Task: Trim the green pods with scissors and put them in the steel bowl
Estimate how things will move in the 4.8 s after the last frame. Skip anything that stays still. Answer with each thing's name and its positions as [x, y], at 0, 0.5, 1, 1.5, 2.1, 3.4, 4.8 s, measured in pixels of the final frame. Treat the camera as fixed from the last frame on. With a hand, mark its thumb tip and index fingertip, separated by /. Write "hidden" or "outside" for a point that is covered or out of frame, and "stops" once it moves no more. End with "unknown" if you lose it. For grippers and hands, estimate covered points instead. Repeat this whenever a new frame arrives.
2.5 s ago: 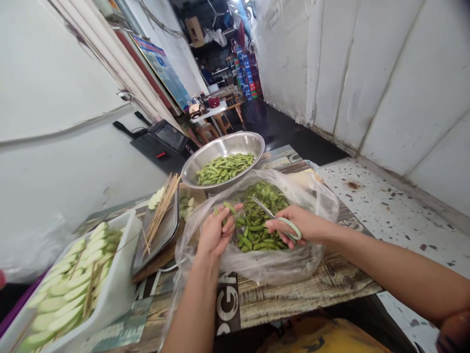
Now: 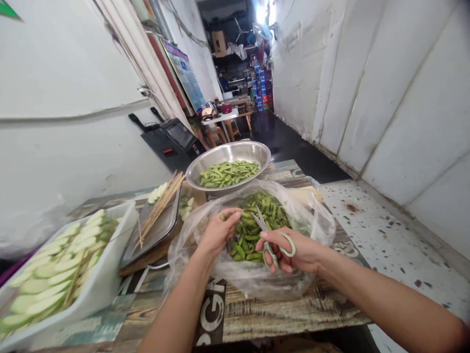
handful of green pods: [226, 217] [226, 220] [238, 232] [239, 235] [233, 225] [225, 224] [238, 231]
left hand: [241, 214]/[241, 211] [242, 212]/[242, 217] [249, 223]/[245, 234] [252, 227]/[247, 239] [242, 216]/[240, 225] [233, 222]/[235, 216] [250, 223]/[247, 233]
right hand: [260, 233]/[258, 250] [258, 239]/[260, 252] [257, 255]/[268, 262] [257, 253]/[262, 259] [257, 239]/[260, 252] [258, 236]/[268, 247] [258, 253]/[268, 256]

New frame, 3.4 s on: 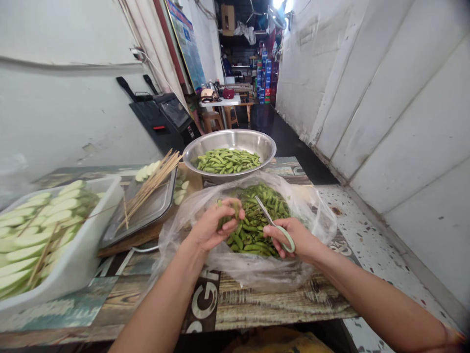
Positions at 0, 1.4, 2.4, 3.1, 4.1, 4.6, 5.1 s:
scissors with pale green handles: [273, 224] [271, 236] [270, 239] [272, 234] [274, 227] [275, 226] [294, 205]
handful of green pods: [228, 213] [240, 221] [237, 224] [232, 215] [236, 217] [207, 202] hidden
left hand: [237, 211]/[239, 206] [254, 215]/[249, 224] [252, 220]/[244, 231] [238, 207]/[236, 205] [245, 214]/[245, 208] [215, 184]/[217, 185] [258, 184]/[250, 170]
right hand: [261, 229]/[269, 240] [260, 245]/[267, 249] [260, 253]/[266, 255] [260, 239]/[266, 248] [261, 232]/[267, 243] [260, 231]/[265, 239] [281, 204]/[284, 216]

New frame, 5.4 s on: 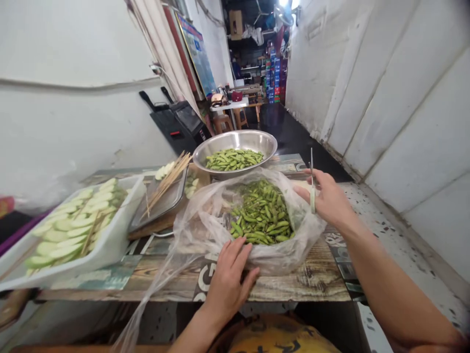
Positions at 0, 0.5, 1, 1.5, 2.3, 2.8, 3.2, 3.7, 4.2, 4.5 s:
scissors with pale green handles: [313, 184] [308, 200] [271, 166] [295, 173] [293, 207] [275, 179] [333, 198] [272, 199] [271, 212] [271, 215]
clear plastic bag of green pods: [253, 220] [256, 220] [244, 218] [247, 219] [242, 220] [236, 221] [253, 217] stops
left hand: [254, 270]/[256, 246] [254, 272]/[255, 259] [242, 263]/[249, 260] [248, 262]/[259, 255] [297, 274]/[300, 253] [238, 247]/[245, 231] [217, 222]/[212, 221] [252, 210]/[250, 196] [251, 199]/[248, 191] [252, 200]/[250, 195]
right hand: [296, 187]/[303, 173] [296, 203]/[303, 198] [258, 175]/[263, 170] [285, 184]/[286, 177] [288, 216]/[290, 204] [264, 186]/[263, 185] [329, 206]/[330, 198] [264, 200]/[265, 196] [261, 219]/[266, 216] [260, 221]/[266, 218]

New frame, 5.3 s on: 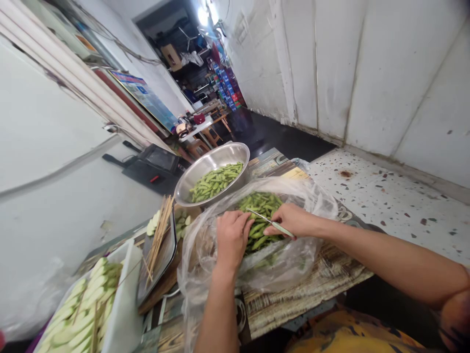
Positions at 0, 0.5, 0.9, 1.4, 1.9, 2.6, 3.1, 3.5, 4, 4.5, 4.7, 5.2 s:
scissors with pale green handles: [272, 223] [270, 219] [270, 218] [272, 215] [271, 222] [271, 222] [270, 220] [270, 219] [273, 207] [274, 205] [277, 193] [277, 195]
handful of green pods: [248, 216] [241, 210] [245, 215] [223, 229] [234, 224] [239, 226] [235, 217] [237, 216] [232, 234] [253, 232] [261, 231] [254, 228]
left hand: [252, 220]/[252, 216] [239, 213]/[236, 212] [246, 215]/[243, 214] [224, 212]/[226, 217] [245, 216]/[245, 217] [254, 218]/[251, 221] [241, 211]/[235, 219] [244, 212]/[238, 219] [235, 216]/[234, 214] [288, 237]/[288, 234] [278, 226]/[281, 227] [293, 245]/[291, 243]
right hand: [263, 235]/[282, 235] [259, 233]/[273, 233] [259, 232]/[278, 236] [260, 226]/[277, 229] [263, 238]/[273, 237] [260, 238]/[272, 239] [260, 234]/[276, 235] [261, 233]/[281, 236] [259, 215]/[278, 223] [261, 211]/[278, 220] [265, 196]/[269, 208] [265, 195]/[267, 206]

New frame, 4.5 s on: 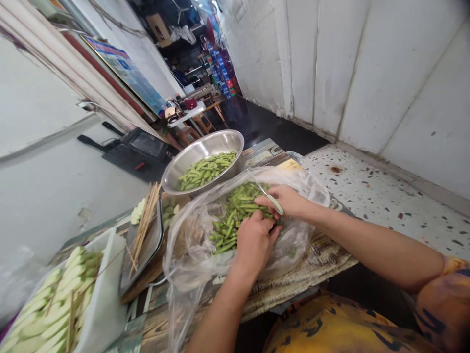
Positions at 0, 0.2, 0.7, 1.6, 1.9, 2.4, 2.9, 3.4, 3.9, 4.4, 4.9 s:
scissors with pale green handles: [267, 195] [271, 183] [271, 185] [266, 198] [265, 210] [266, 215] [264, 209] [265, 209] [266, 212] [267, 200] [265, 215]
handful of green pods: [244, 222] [252, 221] [246, 218] [235, 213] [229, 212] [234, 214] [224, 217] [226, 214] [232, 207] [242, 222] [228, 213]
left hand: [280, 227]/[280, 224] [270, 217]/[273, 218] [284, 235]/[281, 233] [248, 208]/[246, 204] [242, 204]/[239, 202] [249, 211]/[248, 209] [227, 198]/[225, 208] [231, 200]/[228, 207] [234, 200]/[230, 205] [257, 224]/[252, 222] [243, 209]/[242, 216]
right hand: [253, 201]/[270, 210] [259, 185]/[262, 198] [258, 185]/[260, 196] [254, 208]/[263, 211] [256, 222]/[265, 215] [259, 226]/[276, 224] [256, 221]/[266, 220] [253, 222]/[271, 226] [256, 225]/[275, 227] [255, 211]/[272, 214] [258, 231]/[263, 227]

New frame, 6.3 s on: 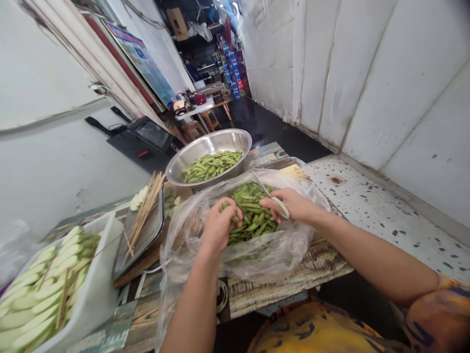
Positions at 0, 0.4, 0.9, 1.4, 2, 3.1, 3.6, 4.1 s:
scissors with pale green handles: [271, 197] [269, 201] [267, 213] [268, 205] [266, 215] [265, 217] [268, 202] [268, 201]
handful of green pods: [230, 213] [253, 218] [235, 209] [230, 208] [218, 207] [231, 220] [235, 208] [241, 208]
left hand: [240, 209]/[237, 210] [259, 220]/[258, 217] [249, 208]/[246, 209] [244, 203]/[242, 207] [232, 197]/[228, 200] [244, 205]/[241, 211] [246, 201]/[244, 199] [248, 205]/[247, 206]
right hand: [256, 206]/[272, 213] [256, 211]/[271, 216] [258, 225]/[267, 225] [257, 217]/[271, 220] [258, 231]/[266, 232] [256, 229]/[275, 233] [258, 211]/[266, 214] [258, 208]/[267, 213]

